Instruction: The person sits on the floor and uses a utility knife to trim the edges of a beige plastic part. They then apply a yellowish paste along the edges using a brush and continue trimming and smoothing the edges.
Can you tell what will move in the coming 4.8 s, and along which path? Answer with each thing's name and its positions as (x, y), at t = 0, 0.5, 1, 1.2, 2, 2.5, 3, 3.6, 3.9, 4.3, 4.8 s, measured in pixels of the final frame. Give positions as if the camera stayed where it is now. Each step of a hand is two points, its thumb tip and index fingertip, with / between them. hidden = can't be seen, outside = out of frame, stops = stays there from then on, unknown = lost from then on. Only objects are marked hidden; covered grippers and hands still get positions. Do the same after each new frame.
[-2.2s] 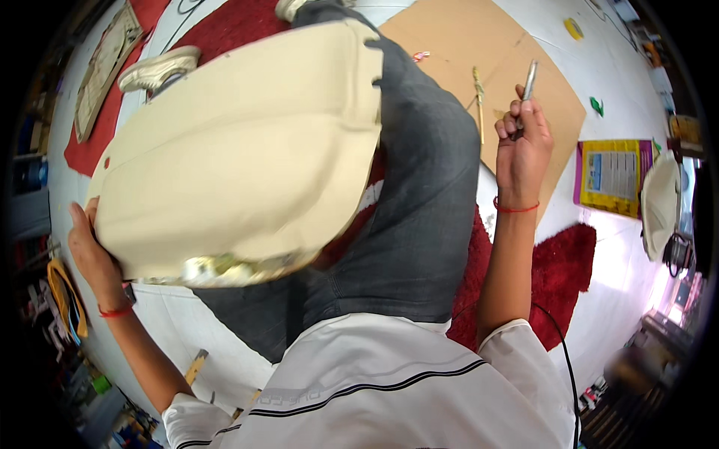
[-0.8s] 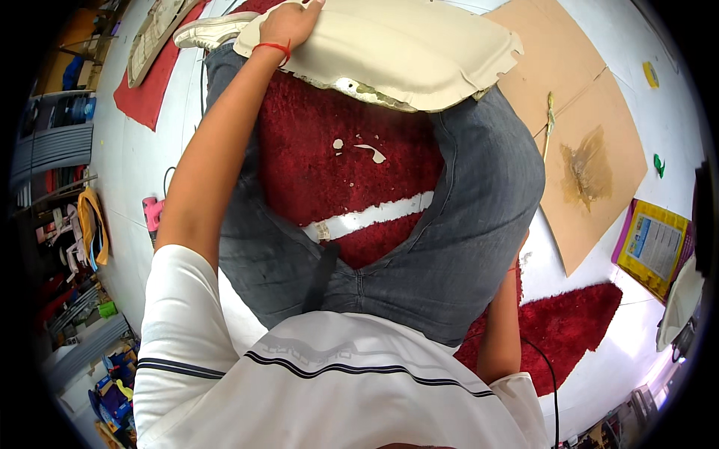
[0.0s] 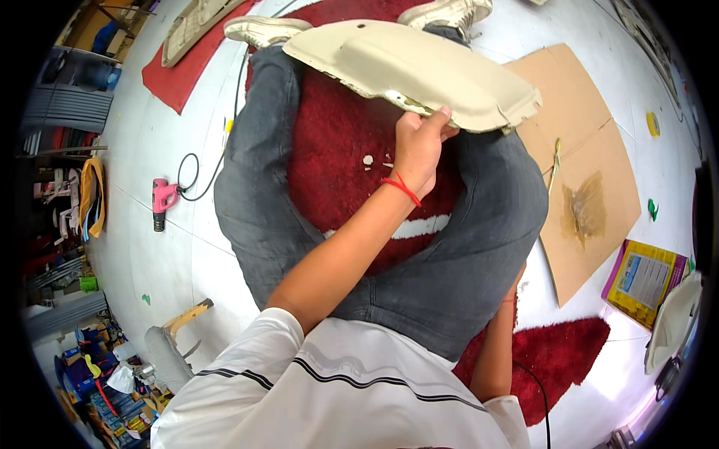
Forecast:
beige plastic trim panel: (416, 72) (411, 80) (398, 70) (387, 52) (365, 48) (395, 89) (394, 97) (365, 106) (353, 107) (336, 102) (321, 115)
silver utility knife: hidden hidden hidden hidden (653, 262) (578, 260) (481, 85) (489, 143) (475, 137) (445, 115) (397, 116)
left hand: (443, 107)/(446, 106) (331, 116)/(351, 104) (327, 115)/(338, 102) (309, 87)/(317, 74) (306, 79)/(316, 69) (313, 117)/(327, 110) (325, 141)/(340, 125) (421, 169)/(402, 140) (429, 165)/(400, 148) (381, 147)/(379, 142) (368, 152)/(373, 152)
right hand: (514, 248)/(504, 235) (509, 242)/(501, 233) (509, 235)/(503, 231) (509, 240)/(504, 237) (634, 269)/(619, 268) (533, 246)/(519, 279) (463, 81)/(456, 97) (465, 139)/(445, 132) (445, 145)/(427, 132) (412, 127)/(395, 123) (389, 137)/(390, 146)

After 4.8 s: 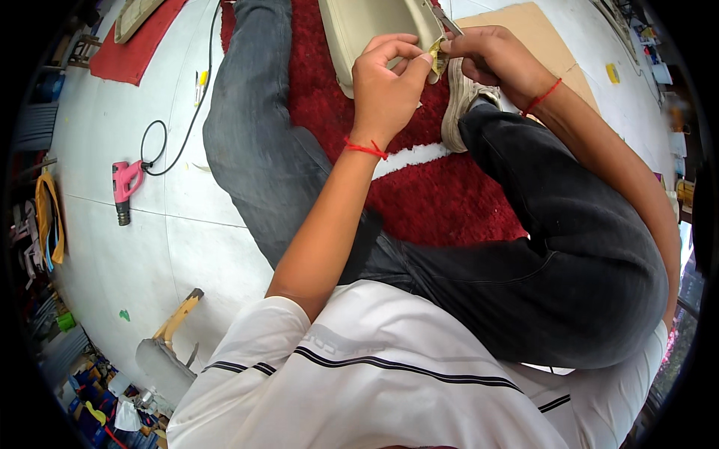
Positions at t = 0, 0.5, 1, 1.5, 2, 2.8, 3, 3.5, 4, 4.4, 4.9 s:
beige plastic trim panel: (373, 22) (370, 25) (372, 26) (367, 26) (369, 25) (356, 16) outside outside outside outside (368, 7)
silver utility knife: (453, 29) (465, 34) (465, 31) (460, 26) (465, 21) (452, 9) (480, 21) (446, 13) (443, 14) (464, 19) (465, 8)
left hand: (428, 57)/(426, 60) (421, 56)/(421, 61) (418, 56)/(405, 40) (424, 52)/(407, 35) (436, 56)/(413, 29) (424, 38)/(402, 26) (451, 44)/(430, 27) (409, 27)/(392, 14) (411, 37)/(394, 9) (429, 50)/(426, 37) (427, 45)/(425, 29)
right hand: (445, 45)/(441, 56) (451, 43)/(444, 53) (449, 47)/(435, 45) (442, 49)/(433, 51) (447, 40)/(448, 52) (432, 23)/(449, 47) (463, 35)/(474, 56) (429, 28)/(439, 47) (425, 32)/(434, 49) (441, 34)/(446, 49) (443, 27)/(456, 43)

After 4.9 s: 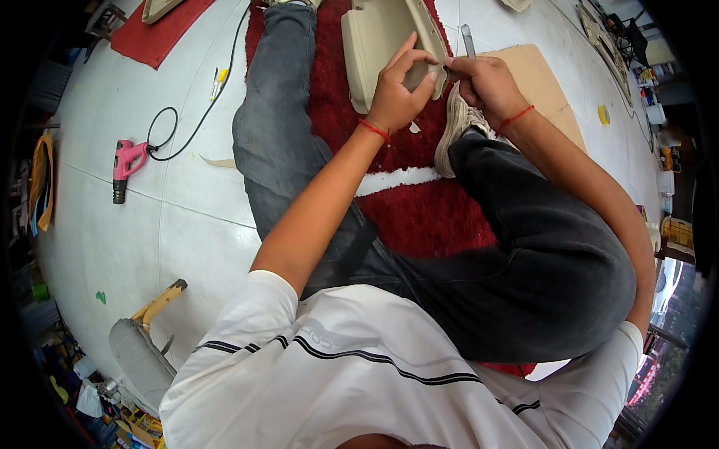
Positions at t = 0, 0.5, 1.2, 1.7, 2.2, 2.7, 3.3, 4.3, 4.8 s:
beige plastic trim panel: (389, 36) (389, 54) (390, 63) (388, 58) (390, 59) (389, 62) (392, 67) (404, 76) (398, 75)
silver utility knife: (470, 46) (475, 47) (484, 46) (480, 47) (482, 49) (484, 45) (479, 49) (474, 63) (482, 75)
left hand: (434, 76)/(434, 61) (438, 82)/(437, 61) (436, 86)/(433, 42) (445, 85)/(440, 50) (450, 76)/(442, 50) (451, 66)/(442, 56) (454, 78)/(444, 50) (457, 107)/(444, 83) (461, 98)/(455, 78)
right hand: (449, 61)/(458, 76) (459, 63)/(454, 74) (467, 62)/(462, 71) (464, 63)/(459, 72) (468, 61)/(460, 69) (468, 64)/(461, 73) (457, 62)/(459, 72) (458, 78)/(463, 81) (472, 57)/(477, 75)

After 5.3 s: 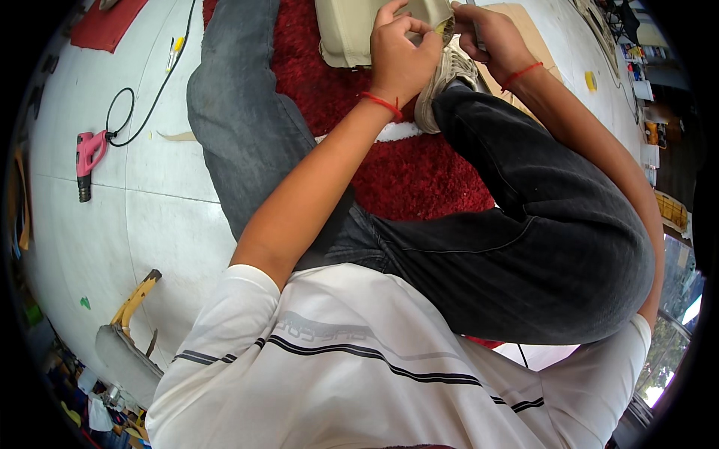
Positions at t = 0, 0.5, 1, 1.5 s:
beige plastic trim panel: (368, 18) (367, 17) (357, 20) (349, 19)
silver utility knife: (475, 29) (469, 10) (471, 31) (469, 34)
left hand: (433, 31)/(430, 33) (436, 29)/(434, 27) (424, 22)/(423, 25) (409, 23)/(416, 33)
right hand: (459, 6)/(459, 24) (451, 16)/(443, 26) (453, 15)/(451, 27) (447, 14)/(433, 22)

